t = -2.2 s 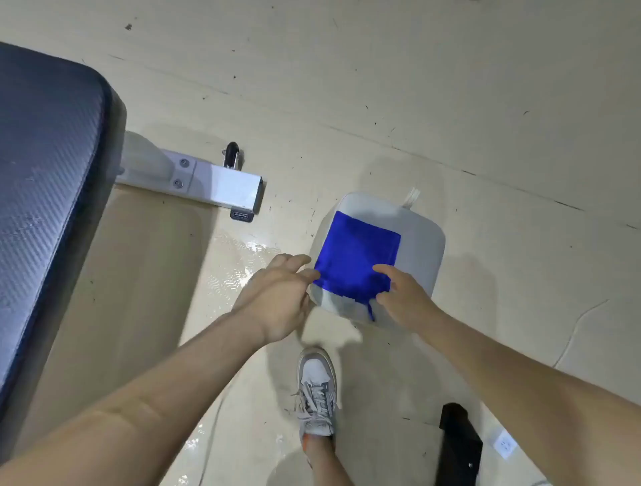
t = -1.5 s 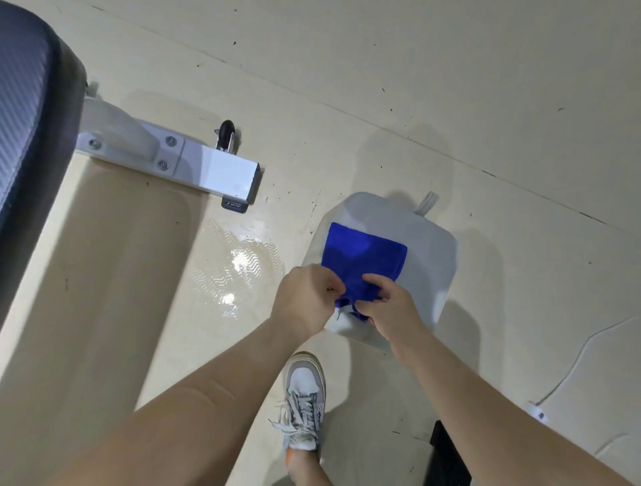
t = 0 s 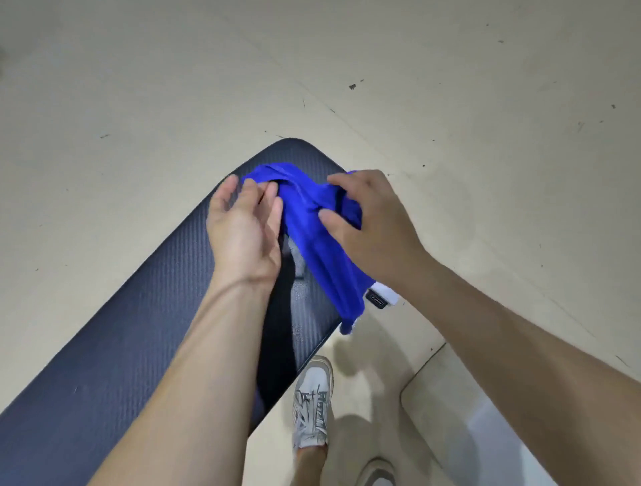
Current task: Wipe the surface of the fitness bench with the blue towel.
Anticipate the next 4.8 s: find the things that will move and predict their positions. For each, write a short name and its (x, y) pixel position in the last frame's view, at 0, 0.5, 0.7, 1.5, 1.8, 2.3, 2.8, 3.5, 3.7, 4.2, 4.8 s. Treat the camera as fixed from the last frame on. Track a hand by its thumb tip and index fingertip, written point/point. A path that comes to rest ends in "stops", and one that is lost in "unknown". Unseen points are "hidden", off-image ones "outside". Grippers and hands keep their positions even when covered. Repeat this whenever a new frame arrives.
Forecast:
blue towel: (316, 225) (313, 185) (313, 197) (310, 217) (229, 299) (322, 218) (207, 339) (257, 292) (188, 342) (160, 328) (187, 379)
left hand: (257, 186)/(249, 173) (313, 184)/(299, 151) (285, 175)/(275, 143) (291, 185)/(272, 158) (199, 298)/(182, 260) (331, 205)/(308, 169) (205, 351)/(179, 309) (265, 301)/(233, 266) (184, 347)/(154, 308) (91, 315)/(98, 310) (178, 352)/(164, 333)
right hand: (323, 211)/(330, 180) (321, 195)/(325, 159) (296, 186)/(304, 150) (280, 238)/(293, 194) (202, 347)/(210, 299) (324, 255)/(327, 219) (213, 393)/(214, 348) (264, 355)/(278, 301) (187, 406)/(199, 346) (114, 375)/(118, 324) (185, 419)/(192, 356)

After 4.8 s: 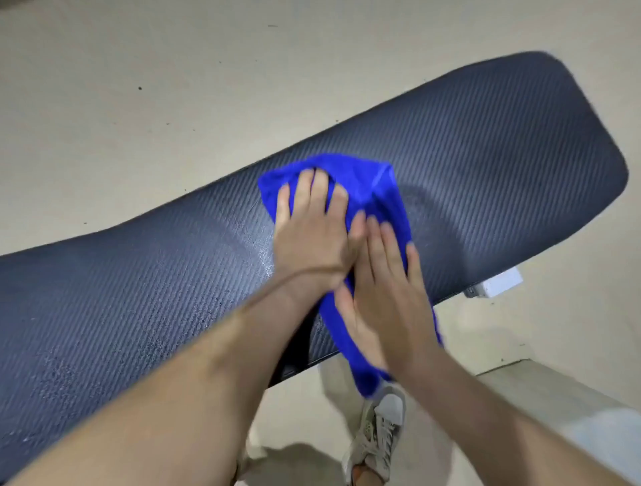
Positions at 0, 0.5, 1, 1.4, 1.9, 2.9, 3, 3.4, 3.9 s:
blue towel: (356, 246) (302, 271) (271, 261) (229, 271) (234, 318) (287, 207) (295, 227) (319, 271) (311, 253)
left hand: (356, 217)/(332, 200) (287, 251)/(280, 209) (254, 223)/(243, 181) (185, 230)/(186, 200) (257, 253)/(262, 217) (197, 272)/(206, 247) (223, 322)/(231, 309) (280, 354)/(273, 368) (253, 284)/(252, 241)
right hand: (341, 282)/(364, 228) (285, 319)/(309, 271) (241, 287)/(271, 239) (191, 291)/(211, 244) (276, 368)/(284, 321) (399, 272)/(395, 265) (416, 321)/(406, 315) (363, 323)/(368, 286) (281, 257)/(306, 212)

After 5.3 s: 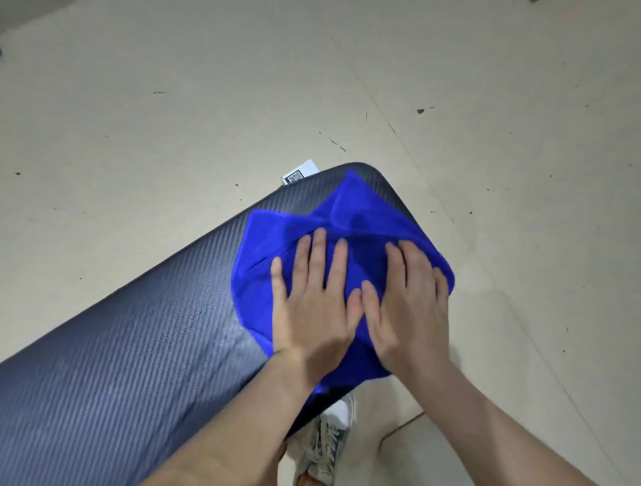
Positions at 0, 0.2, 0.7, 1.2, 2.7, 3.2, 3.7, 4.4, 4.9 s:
blue towel: (340, 281) (358, 234) (307, 215) (122, 331) (381, 275) (371, 290) (329, 332) (327, 285) (219, 333)
left hand: (351, 289)/(333, 246) (391, 225)/(389, 187) (283, 172)/(272, 207) (46, 308)/(51, 352) (424, 306)/(438, 269) (402, 302)/(427, 264) (323, 392)/(342, 343) (308, 284)/(311, 238) (203, 331)/(185, 279)
right hand: (371, 283)/(394, 251) (406, 222)/(417, 231) (301, 170)/(317, 188) (75, 303)/(97, 305) (423, 318)/(402, 319) (437, 271)/(420, 265) (361, 349)/(393, 337) (363, 283)/(394, 244) (256, 357)/(254, 307)

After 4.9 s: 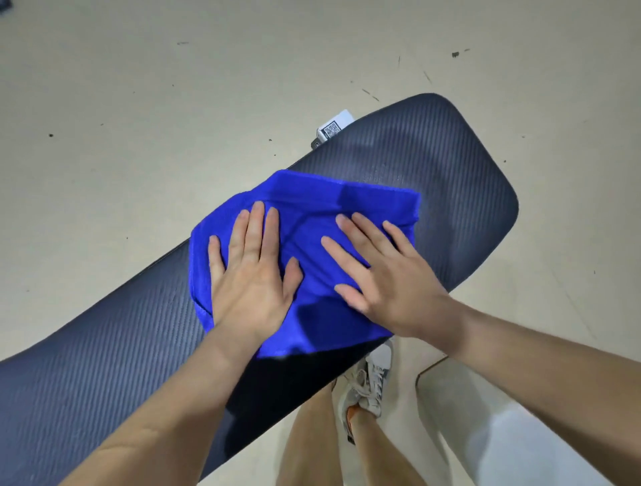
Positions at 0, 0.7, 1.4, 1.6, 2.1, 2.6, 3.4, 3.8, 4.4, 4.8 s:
blue towel: (306, 261) (322, 223) (376, 230) (371, 227) (436, 167) (309, 269) (285, 316) (267, 302) (221, 271) (78, 358)
left hand: (294, 258)/(270, 212) (270, 202)/(279, 205) (308, 251)/(335, 253) (338, 221)/(332, 199) (439, 157)/(422, 112) (294, 259)/(272, 216) (267, 325)/(248, 279) (255, 302)/(226, 255) (163, 230)/(167, 261) (9, 322)/(12, 359)
right hand: (342, 281)/(334, 238) (358, 225)/(363, 222) (438, 296)/(432, 304) (387, 304)/(375, 282) (425, 226)/(438, 185) (294, 330)/(308, 281) (275, 395)/(287, 341) (268, 368)/(277, 319) (180, 284)/(174, 234) (22, 384)/(51, 325)

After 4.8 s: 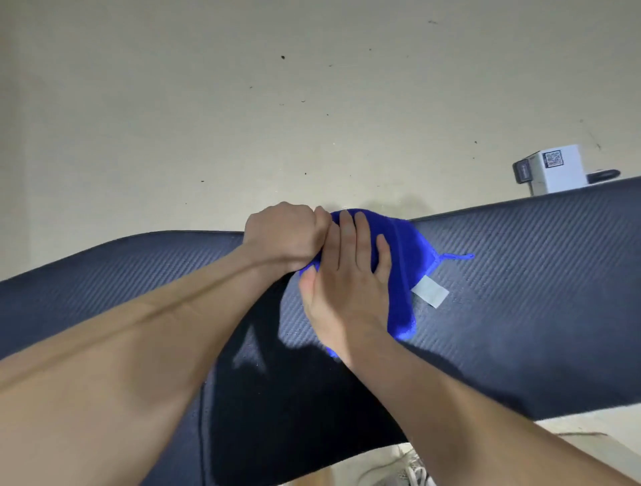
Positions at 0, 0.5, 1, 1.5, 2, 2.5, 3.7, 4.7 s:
blue towel: (361, 266) (441, 262) (251, 258) (123, 268) (176, 267) (419, 279) (22, 306) (82, 287)
left hand: (315, 203)/(304, 238) (397, 219)/(385, 221) (196, 214)/(186, 246) (63, 257)/(47, 274) (114, 238)/(120, 247) (385, 254)/(365, 226) outside (34, 271)/(51, 272)
right hand: (311, 265)/(338, 224) (400, 269)/(423, 223) (211, 268)/(237, 225) (73, 290)/(87, 243) (149, 285)/(149, 236) (393, 308)/(406, 255) outside (45, 304)/(66, 250)

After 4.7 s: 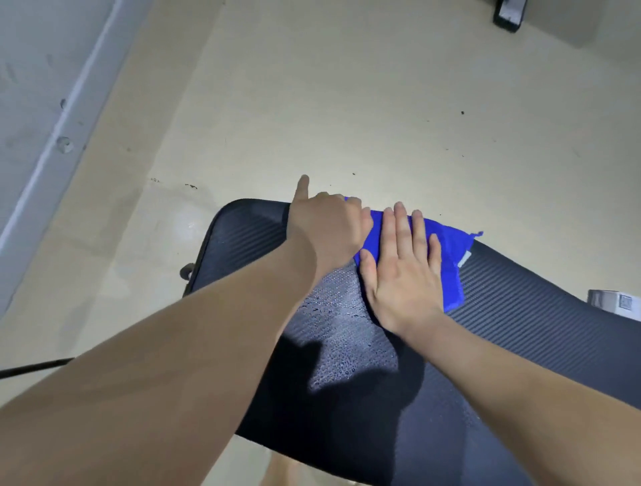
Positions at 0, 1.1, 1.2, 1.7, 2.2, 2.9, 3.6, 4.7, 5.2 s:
blue towel: (401, 251) (298, 284) (302, 282) (307, 249) (337, 195) (314, 321) (305, 267) (390, 266) (467, 301)
left hand: (355, 214)/(347, 217) (252, 231)/(264, 215) (264, 227)/(271, 216) (249, 191)/(245, 195) (291, 207)/(257, 218) (233, 439)/(238, 436) (190, 214)/(192, 205) (376, 241)/(369, 211) (496, 317)/(501, 282)
right hand: (365, 250)/(389, 210) (346, 260)/(342, 235) (354, 255)/(355, 230) (368, 202)/(368, 205) (437, 204)/(436, 187) (443, 405)/(441, 404) (415, 215)/(418, 209) (429, 266)/(459, 229) (504, 322)/(521, 284)

